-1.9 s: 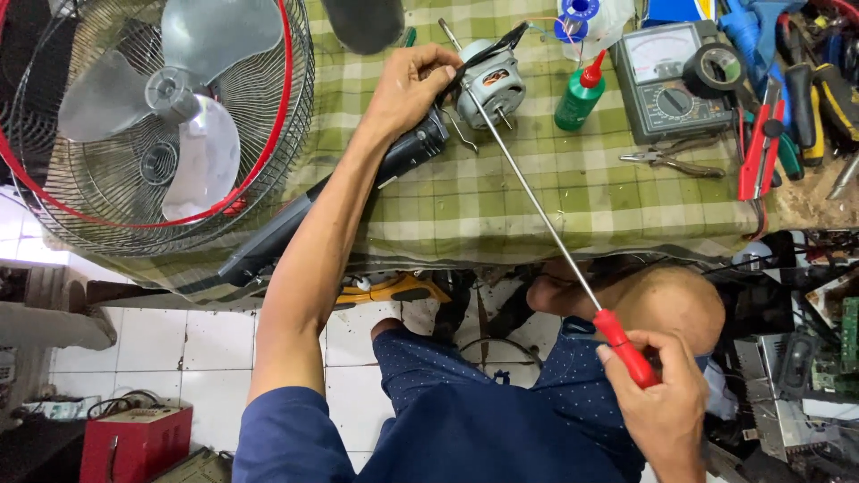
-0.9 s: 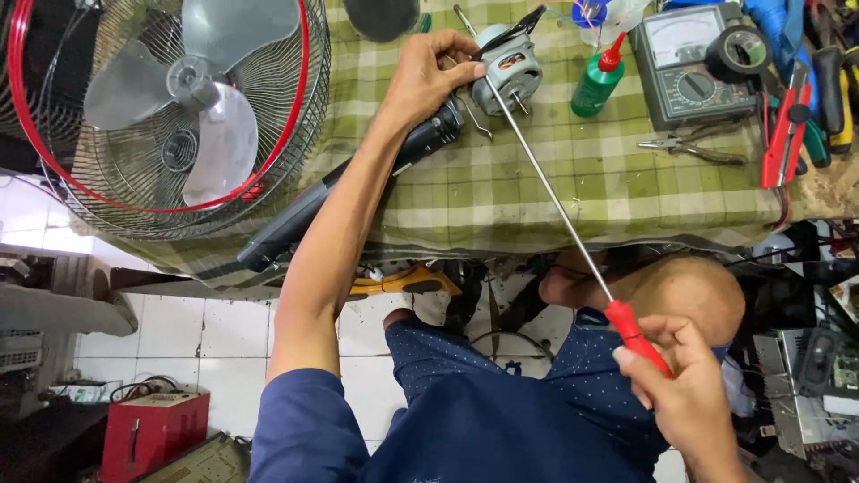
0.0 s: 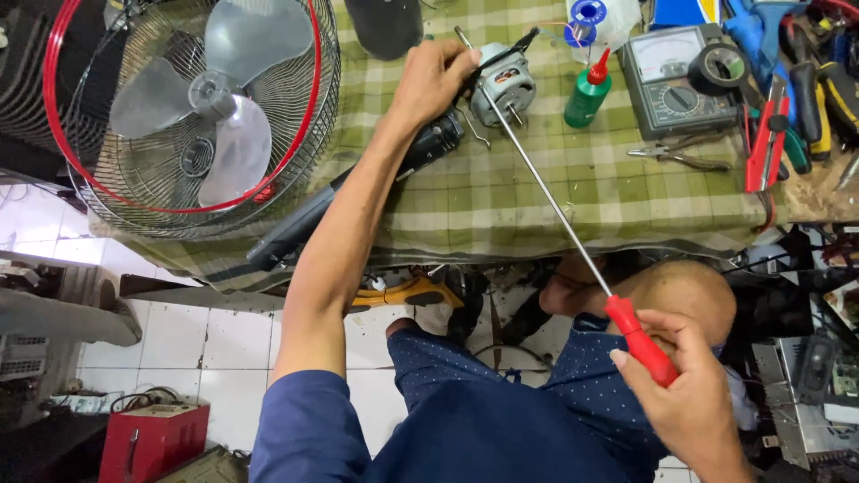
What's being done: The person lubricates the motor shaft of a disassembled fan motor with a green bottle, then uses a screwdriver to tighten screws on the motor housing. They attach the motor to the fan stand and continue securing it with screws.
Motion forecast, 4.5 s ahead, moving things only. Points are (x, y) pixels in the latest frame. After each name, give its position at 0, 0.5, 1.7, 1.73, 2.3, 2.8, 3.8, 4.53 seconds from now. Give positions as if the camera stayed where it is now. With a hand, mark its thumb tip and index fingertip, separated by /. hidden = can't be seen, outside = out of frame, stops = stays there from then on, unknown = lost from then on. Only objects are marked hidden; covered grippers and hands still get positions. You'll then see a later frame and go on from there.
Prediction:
long red-handled screwdriver: (584, 252) (580, 249) hidden hidden (826, 143) stops
green oil bottle with red nozzle: (588, 94) (588, 94) (588, 94) (588, 94) (594, 86) (619, 79) (613, 99) (594, 48)
silver fan motor: (502, 85) (505, 86) (513, 80) (512, 82) (525, 100) (517, 106) stops
gray and black fan stand column: (352, 190) (352, 190) (359, 191) (359, 192) (375, 203) (365, 209) stops
left hand: (482, 55)/(477, 73) (510, 22)/(469, 51) (517, 117)/(483, 73) (516, 116)/(484, 70) (527, 153)/(493, 85) (499, 55)/(496, 73) (501, 68)/(492, 77) (499, 52)/(491, 73)
right hand: (624, 351)/(643, 313) (628, 336)/(619, 311) unknown

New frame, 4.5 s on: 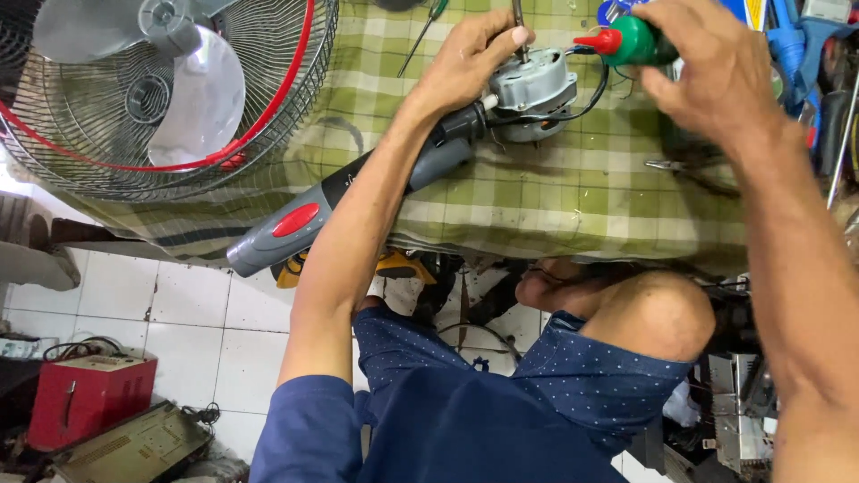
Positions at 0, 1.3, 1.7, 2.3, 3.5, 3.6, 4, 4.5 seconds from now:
green oil bottle with red nozzle: (634, 43) hidden hidden hidden (618, 113) (615, 115) (622, 107) (622, 107)
left hand: (529, 30)/(514, 53) (519, 19)/(498, 45) (518, 8)/outside (520, 7)/outside (514, 6)/(520, 19) (519, 7)/(515, 25) (509, 5)/(524, 16) (515, 2)/(517, 11)

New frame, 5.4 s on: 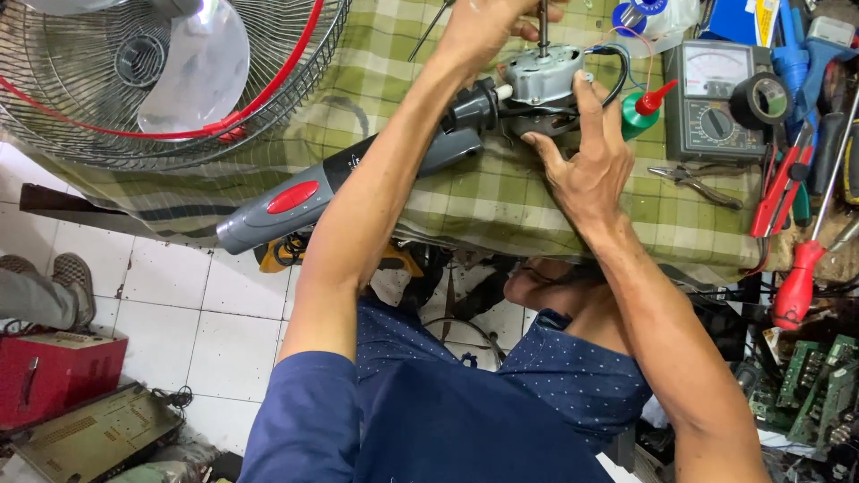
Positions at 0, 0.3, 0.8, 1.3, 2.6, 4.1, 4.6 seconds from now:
green oil bottle with red nozzle: (638, 114) (638, 114) (638, 114) (638, 114) (643, 116) outside hidden
gray and black fan stand column: (344, 172) (344, 172) (344, 172) (344, 172) (362, 167) (361, 151) (361, 151)
left hand: outside outside/(559, 7) outside/(552, 15) outside/(547, 9) (527, 125)/(521, 39) (531, 118)/(525, 35) (521, 125)/(521, 40)
right hand: (521, 131)/(579, 74) (520, 131)/(579, 75) (520, 130)/(579, 75) (520, 131)/(580, 75) (619, 97)/(657, 78) outside unknown

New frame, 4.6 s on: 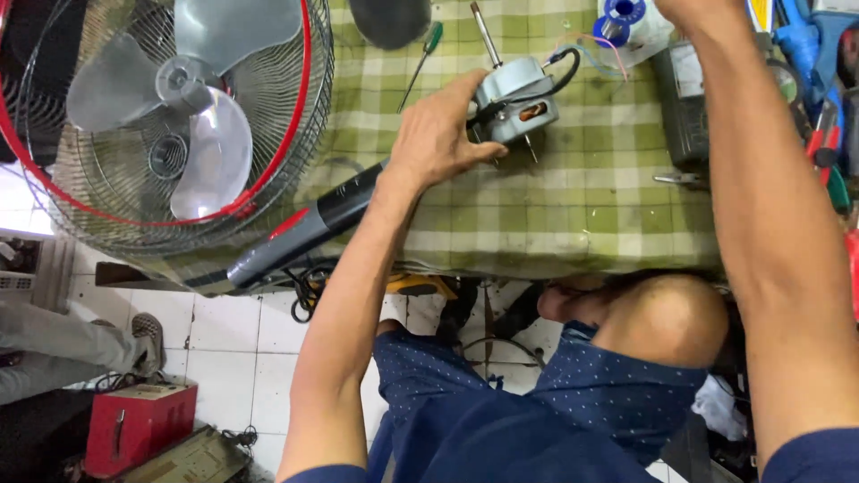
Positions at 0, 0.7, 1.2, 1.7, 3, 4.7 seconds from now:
small silver screw: hidden (576, 166) (568, 175) (567, 174) (570, 176) (546, 95)
left hand: (503, 151)/(487, 73) (531, 138)/(527, 117) (564, 179)/(570, 166) (563, 181)/(567, 168) (562, 174)/(567, 177) (532, 56)/(530, 53)

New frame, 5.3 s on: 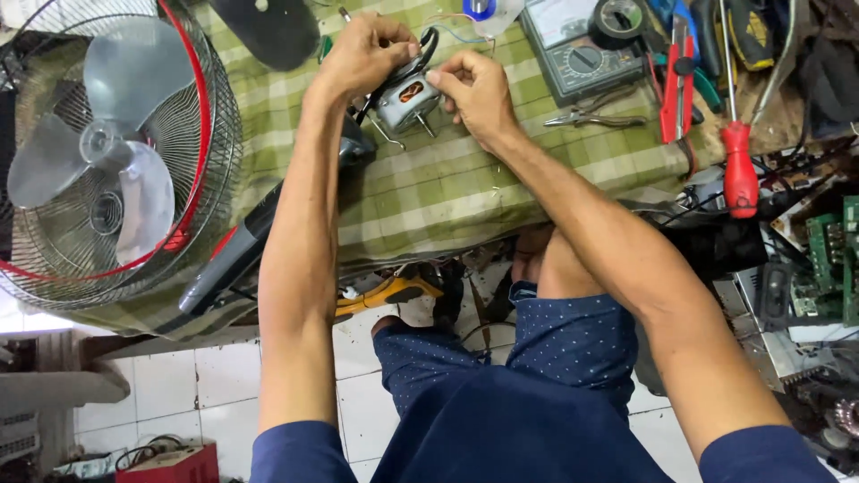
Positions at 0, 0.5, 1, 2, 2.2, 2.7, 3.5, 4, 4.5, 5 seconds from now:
long red-handled screwdriver: (732, 91) (732, 91) (764, 131) (513, 230) (513, 231) (511, 227) (514, 227) (516, 227) (519, 225) (525, 223)
left hand: (413, 47)/(412, 59) (410, 47)/(410, 57) (402, 51)/(410, 56) (403, 48)/(400, 57) (402, 48)/(403, 58) (403, 50)/(408, 55) (404, 53)/(405, 50) (414, 41)/(381, 66) (426, 101)/(405, 55) (421, 96)/(405, 56)
right hand: (432, 76)/(436, 77) (661, 117)/(697, 103) (781, 229)/(758, 230) (556, 318)/(565, 286) (555, 316)/(560, 285) (543, 314)/(560, 280) (546, 312)/(561, 279) (550, 313)/(565, 277) (567, 305)/(575, 287) (575, 304)/(583, 288)

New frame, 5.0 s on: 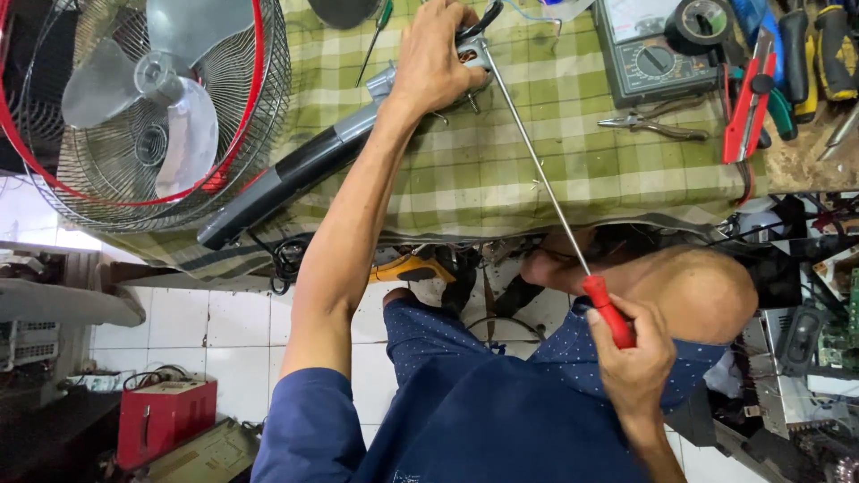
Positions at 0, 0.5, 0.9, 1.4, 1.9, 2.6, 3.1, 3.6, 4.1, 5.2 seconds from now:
silver fan motor: (462, 59) (464, 63) (459, 59) (460, 61) (460, 65) (460, 61) (460, 66) (460, 68) (456, 77) (460, 76)
left hand: (478, 76)/(470, 31) (476, 70)/(470, 35) (482, 68)/(469, 32) (481, 71)/(468, 34) (484, 74)/(469, 35) (485, 73)/(475, 29) (491, 80)/(481, 33) (489, 79)/(481, 36) (472, 25)/(467, 36) (480, 20)/(472, 39)

